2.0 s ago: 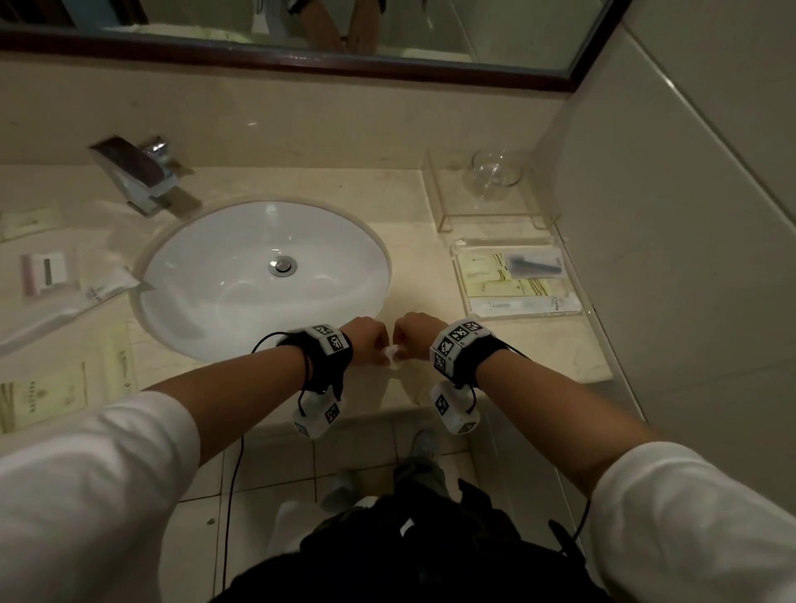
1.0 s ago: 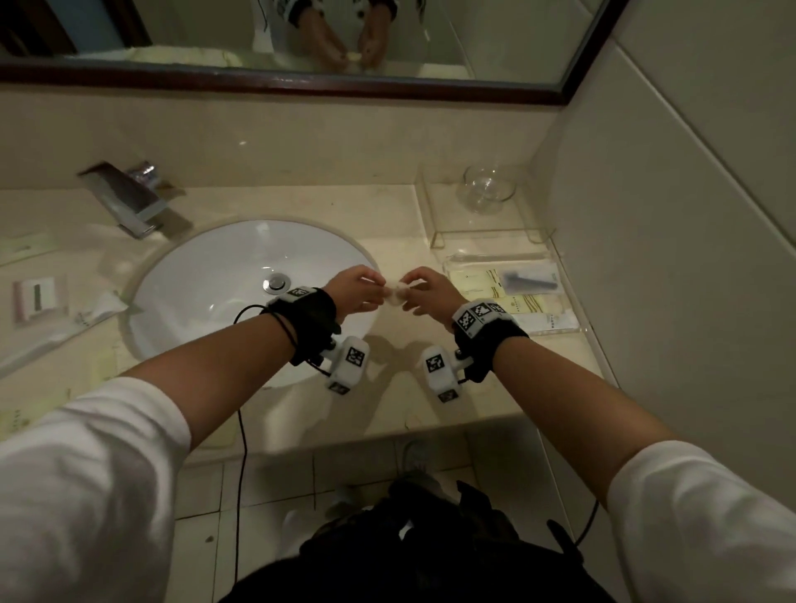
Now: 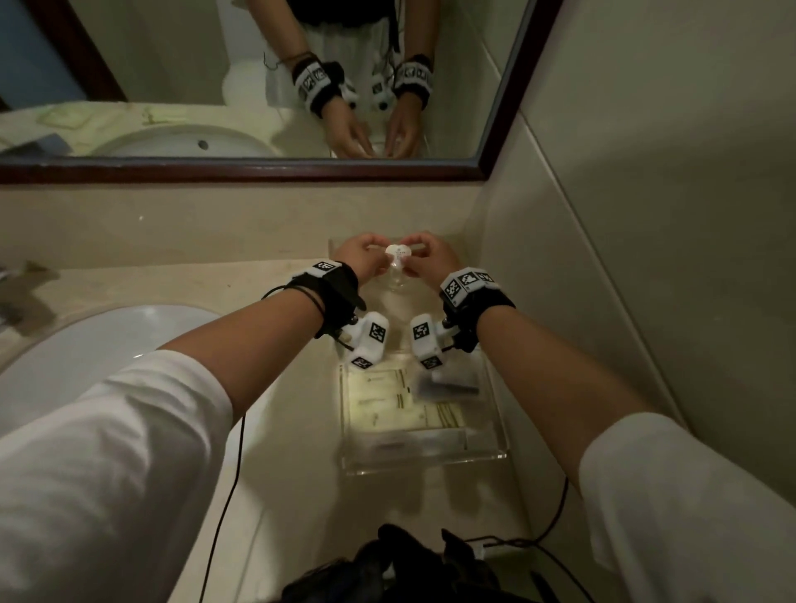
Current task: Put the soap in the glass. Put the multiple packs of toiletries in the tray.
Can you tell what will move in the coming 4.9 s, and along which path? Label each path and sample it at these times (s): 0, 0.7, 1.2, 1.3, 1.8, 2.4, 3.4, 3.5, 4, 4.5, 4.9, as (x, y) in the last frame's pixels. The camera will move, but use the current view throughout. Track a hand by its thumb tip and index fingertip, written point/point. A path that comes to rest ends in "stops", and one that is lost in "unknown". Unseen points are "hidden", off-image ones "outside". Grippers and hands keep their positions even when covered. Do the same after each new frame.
left hand: (390, 260)/(391, 246) (399, 277)/(396, 263) (403, 276)/(393, 260) (402, 275)/(393, 258) (400, 274)/(391, 256) (398, 274)/(391, 255) (375, 263)/(373, 247) (356, 265)/(354, 247) (119, 353)/(120, 339) outside outside
right hand: (399, 263)/(399, 248) (399, 275)/(399, 264) (399, 278)/(403, 262) (400, 276)/(401, 262) (400, 276)/(401, 263) (402, 277)/(404, 260) (410, 247)/(411, 236) (394, 238)/(394, 228) (163, 351)/(168, 346) outside/(20, 524) (2, 586)/(27, 540)

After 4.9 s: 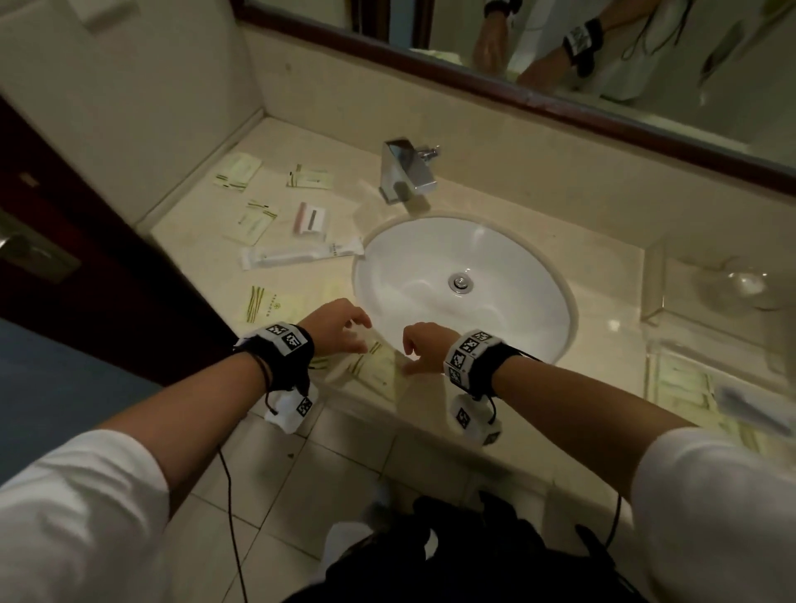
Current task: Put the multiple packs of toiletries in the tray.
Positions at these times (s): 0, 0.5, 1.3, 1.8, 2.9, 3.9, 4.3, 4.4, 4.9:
yellow rectangular toiletry packet: (378, 368) (385, 367) (462, 321) (623, 333) (681, 383) stops
left hand: (369, 345)/(368, 323) (373, 373)/(384, 342) (455, 322)/(451, 319) (619, 325)/(613, 324) (675, 370)/(671, 366) (680, 393)/(690, 373) (670, 390)/(688, 368) stops
right hand: (401, 370)/(410, 350) (392, 385)/(409, 354) (487, 331)/(498, 330) (664, 341)/(665, 340) (727, 395)/(735, 406) (720, 392)/(723, 378) (711, 406)/(708, 388) stops

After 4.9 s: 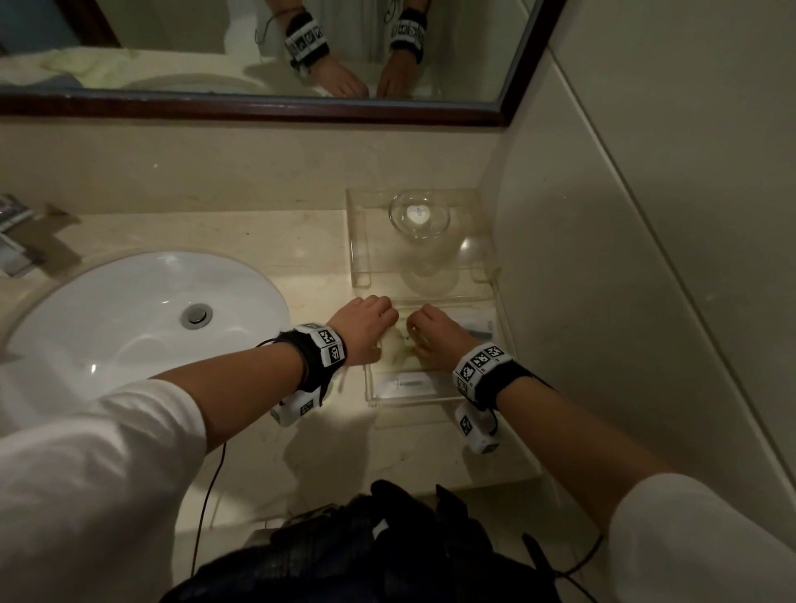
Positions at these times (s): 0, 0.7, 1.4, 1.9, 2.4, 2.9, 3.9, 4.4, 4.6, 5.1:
long narrow yellow toiletry packet: outside outside outside outside outside outside outside (195, 347) (270, 336) (400, 332)
left hand: (379, 352)/(387, 321) (383, 335)/(389, 321) (244, 322)/(252, 316) outside outside outside outside (129, 347)/(134, 348) (211, 334)/(203, 340) (351, 324)/(344, 331)
right hand: (418, 347)/(413, 331) (411, 334)/(411, 322) (328, 300)/(323, 295) (92, 384)/(94, 375) outside outside (20, 404)/(32, 397) (238, 344)/(239, 345) (313, 334)/(314, 337) (436, 328)/(440, 330)

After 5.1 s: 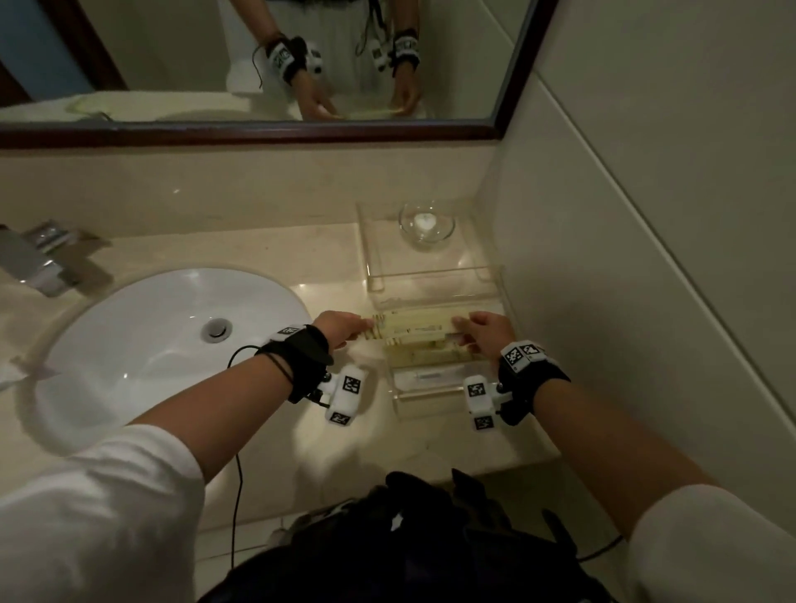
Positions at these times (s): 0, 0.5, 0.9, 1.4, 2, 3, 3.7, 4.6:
long narrow yellow toiletry packet: (418, 327) (440, 347) (444, 353) (444, 352) (444, 353) (424, 354) stops
left hand: (373, 321)/(366, 328) (404, 345)/(391, 347) (402, 352)/(388, 351) (400, 354)/(390, 352) (394, 347)/(394, 348) (297, 318)/(299, 321) outside outside
right hand: (452, 320)/(454, 323) (479, 340)/(485, 350) (484, 351)/(489, 357) (482, 350)/(490, 354) (487, 350)/(483, 345) (390, 301)/(392, 299) (91, 367)/(103, 370) outside

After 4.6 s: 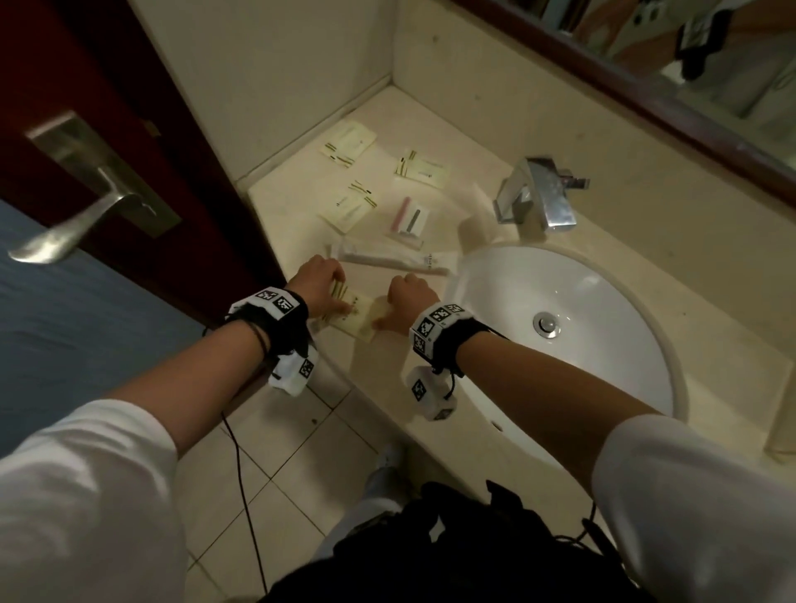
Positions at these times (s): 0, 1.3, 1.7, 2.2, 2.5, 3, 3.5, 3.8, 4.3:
yellow striped toiletry packet: (353, 312) (645, 407) (776, 521) outside outside stops
left hand: (353, 308)/(340, 280) (658, 417)/(657, 403) (792, 531)/(773, 508) outside outside (795, 527)/outside (793, 553)/outside outside outside
right hand: (371, 324)/(394, 292) (674, 430)/(664, 422) outside outside outside outside outside outside outside

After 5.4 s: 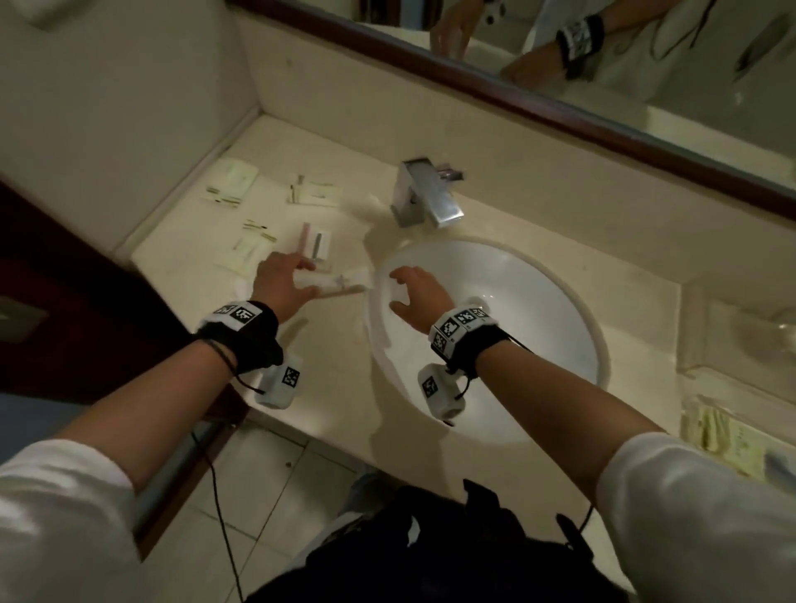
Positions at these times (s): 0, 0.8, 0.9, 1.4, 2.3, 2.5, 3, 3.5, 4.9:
long white toiletry packet: (318, 283) (317, 295) (329, 290) (450, 301) (737, 482) (744, 498) (735, 508) (724, 507) (678, 487)
left hand: (321, 292)/(309, 272) (273, 298)/(272, 295) (284, 291)/(283, 289) (407, 288)/(404, 288) (712, 452)/(698, 445) (731, 475)/(711, 464) (711, 492)/(701, 473) (715, 504)/(728, 494) (710, 458)/(737, 440)
right hand: (391, 301)/(392, 273) (364, 284)/(370, 292) (379, 286)/(380, 292) (518, 316)/(516, 319) outside outside outside outside (749, 467)/(756, 448)

